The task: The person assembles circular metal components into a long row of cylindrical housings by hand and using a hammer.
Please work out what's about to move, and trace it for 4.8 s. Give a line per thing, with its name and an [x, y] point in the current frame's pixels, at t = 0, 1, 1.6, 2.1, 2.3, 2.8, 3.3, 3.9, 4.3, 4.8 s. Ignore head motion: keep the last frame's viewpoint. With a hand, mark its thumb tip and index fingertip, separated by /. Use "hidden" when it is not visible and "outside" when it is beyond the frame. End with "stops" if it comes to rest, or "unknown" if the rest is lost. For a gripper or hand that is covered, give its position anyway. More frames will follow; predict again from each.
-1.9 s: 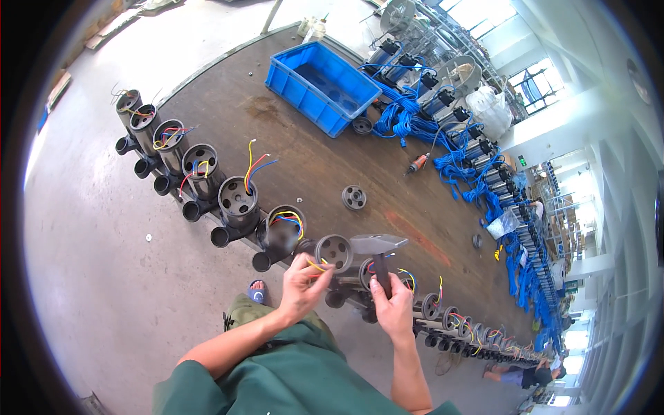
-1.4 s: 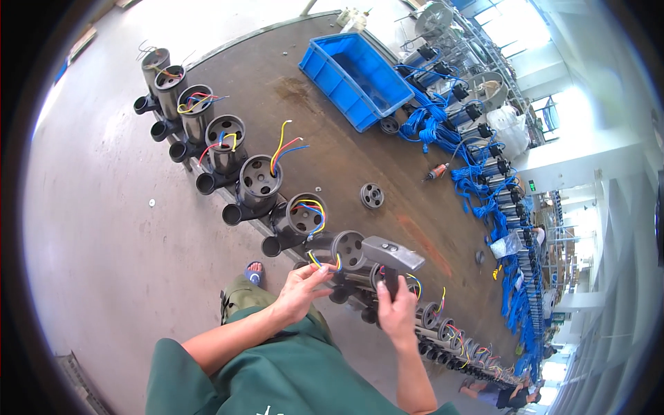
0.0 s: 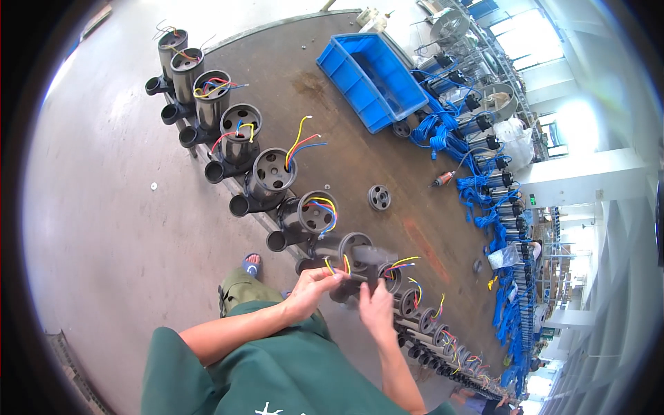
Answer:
steel hammer with dark handle: [372, 265] [412, 304] [462, 351] [455, 346] [434, 340] [438, 340] [448, 344] [437, 332] [475, 357] [452, 347]
left hand: [337, 277]/[344, 278] [367, 321]/[366, 322] [432, 338]/[441, 321] [439, 325]/[439, 322] [442, 324]/[440, 322] [443, 320]/[441, 318] [443, 319]/[441, 317] [442, 313]/[440, 310] [445, 341]/[445, 338] [452, 335]/[451, 330]
right hand: [369, 282]/[375, 284] [406, 324]/[404, 320] [454, 362]/[447, 364] [448, 357]/[443, 359] [428, 351]/[425, 355] [432, 351]/[428, 356] [439, 352]/[434, 358] [432, 347]/[429, 349] [470, 368]/[463, 369] [448, 359]/[444, 360]

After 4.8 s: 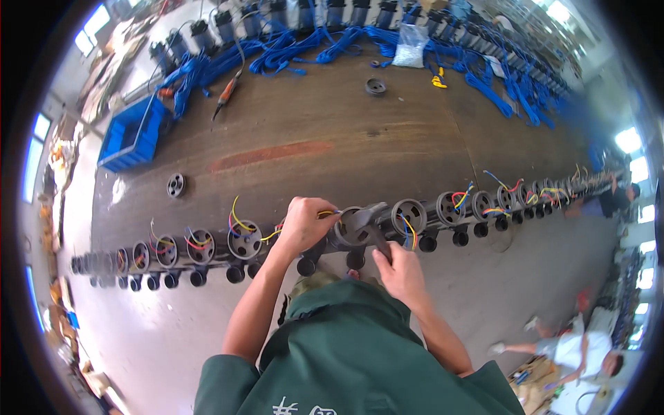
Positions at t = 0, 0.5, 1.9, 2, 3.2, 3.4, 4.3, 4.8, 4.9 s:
steel hammer with dark handle: [372, 226] [404, 223] [444, 237] [451, 234] [422, 214] [440, 201] [434, 221] [414, 212] [414, 207]
left hand: [339, 216]/[336, 209] [346, 214]/[346, 208] [327, 231]/[321, 232] [331, 230]/[327, 234] [378, 220]/[391, 227] [381, 222]/[393, 228] [384, 228]/[397, 234] [371, 231]/[383, 238] [368, 234]/[379, 235]
right hand: [376, 251]/[383, 254] [391, 248]/[396, 256] [449, 263]/[447, 266] [453, 262]/[451, 265] [429, 232]/[436, 231] [441, 227]/[446, 228] [437, 234]/[442, 237] [428, 231]/[432, 229] [429, 229]/[433, 229]

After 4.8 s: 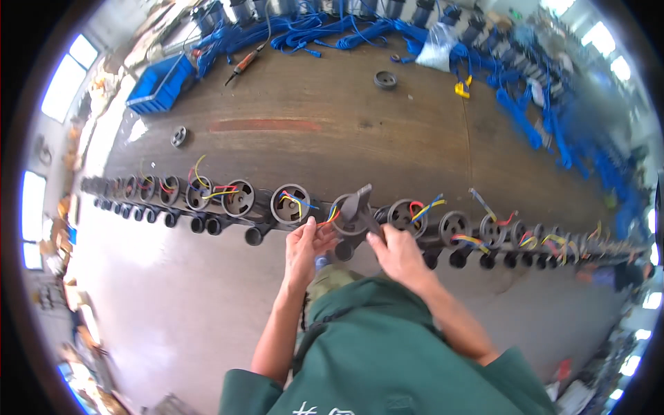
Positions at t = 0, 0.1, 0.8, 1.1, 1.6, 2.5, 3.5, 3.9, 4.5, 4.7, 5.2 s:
steel hammer with dark handle: [362, 211] [359, 204] [428, 221] [481, 227] [489, 233] [483, 223] [430, 223] [429, 221] [441, 214] [423, 218] [439, 224]
left hand: [310, 218]/[323, 230] [305, 220]/[321, 225] [384, 223]/[377, 216] [422, 210]/[411, 204] [421, 254]/[421, 252] [428, 229]/[428, 219] [404, 257]/[426, 242] [407, 256]/[426, 241] [403, 257]/[423, 241] [400, 258]/[417, 239] [399, 267]/[416, 250]
right hand: [371, 236]/[381, 236] [369, 233]/[378, 235] [426, 254]/[427, 252] [465, 256]/[462, 259] [471, 259]/[468, 262] [471, 250]/[467, 255] [435, 244]/[439, 246] [435, 240]/[441, 246] [434, 240]/[437, 245] [426, 242]/[431, 246] [439, 251]/[440, 252]

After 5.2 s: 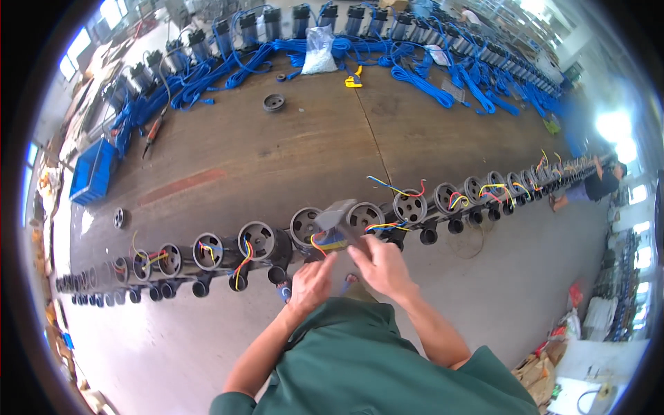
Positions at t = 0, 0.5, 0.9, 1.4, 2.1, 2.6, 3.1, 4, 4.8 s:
steel hammer with dark handle: [343, 224] [388, 218] [397, 212] [386, 228] [404, 203] [383, 220] [440, 212] [436, 199] [440, 200]
left hand: [329, 276]/[336, 255] [377, 244]/[342, 216] [379, 243]/[350, 214] [377, 239]/[360, 215] [375, 240]/[354, 217] [374, 242]/[351, 213] [394, 216]/[374, 200] [407, 179]/[410, 183] [411, 177]/[412, 182]
right hand: [351, 249]/[357, 250] [391, 240]/[399, 243] [392, 238]/[399, 240] [393, 242]/[399, 242] [399, 233]/[403, 241] [384, 241]/[391, 245] [436, 237]/[434, 245] [434, 225]/[435, 235] [439, 221]/[442, 233]

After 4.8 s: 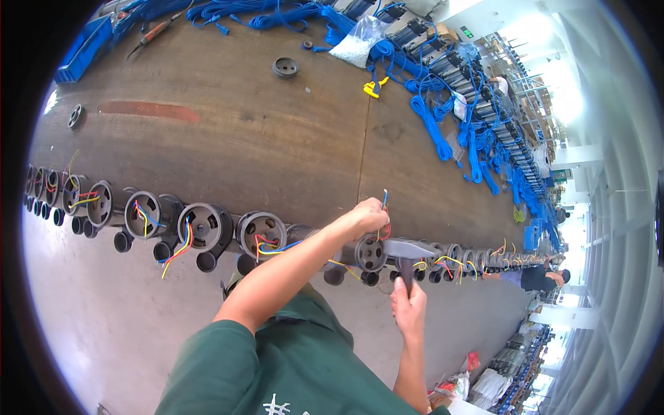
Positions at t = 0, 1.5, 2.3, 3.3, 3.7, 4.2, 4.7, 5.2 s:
steel hammer with dark handle: [406, 258] [372, 252] [457, 264] [418, 259] [417, 259] [416, 256] [425, 255] [439, 256]
left hand: [387, 221]/[385, 224] [361, 209]/[357, 213] [404, 281]/[401, 267] [392, 283]/[408, 276] [393, 282]/[412, 276] [391, 283]/[411, 276] [391, 285]/[410, 271] [410, 277]/[400, 247]
right hand: [395, 279]/[392, 289] [372, 278]/[375, 277] [446, 284]/[443, 286] [419, 272]/[418, 274] [421, 272]/[420, 277] [421, 272]/[418, 278] [427, 276]/[422, 279] [436, 274]/[434, 276]

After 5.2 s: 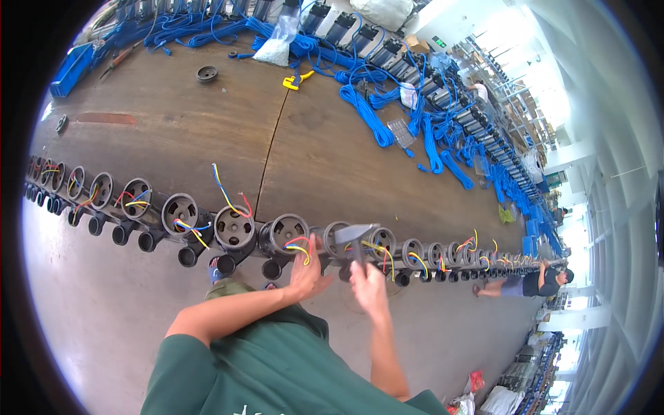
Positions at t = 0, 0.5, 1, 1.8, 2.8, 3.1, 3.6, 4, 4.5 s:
steel hammer with dark handle: [357, 242] [363, 243] [380, 236] [353, 245] [405, 245] [402, 241] [404, 245] [424, 258] [436, 258]
left hand: [331, 275]/[309, 235] [339, 259]/[322, 226] [339, 259]/[323, 230] [329, 264]/[316, 229] [375, 272]/[368, 277] [369, 274]/[366, 270] [371, 276]/[368, 272] [376, 297]/[374, 281] [396, 280]/[403, 271]
right hand: [353, 265]/[355, 269] [361, 265]/[363, 275] [368, 260]/[366, 269] [348, 264]/[348, 272] [403, 265]/[402, 267] [402, 262]/[400, 265] [396, 265]/[397, 268] [419, 277]/[418, 280] [428, 275]/[427, 281]

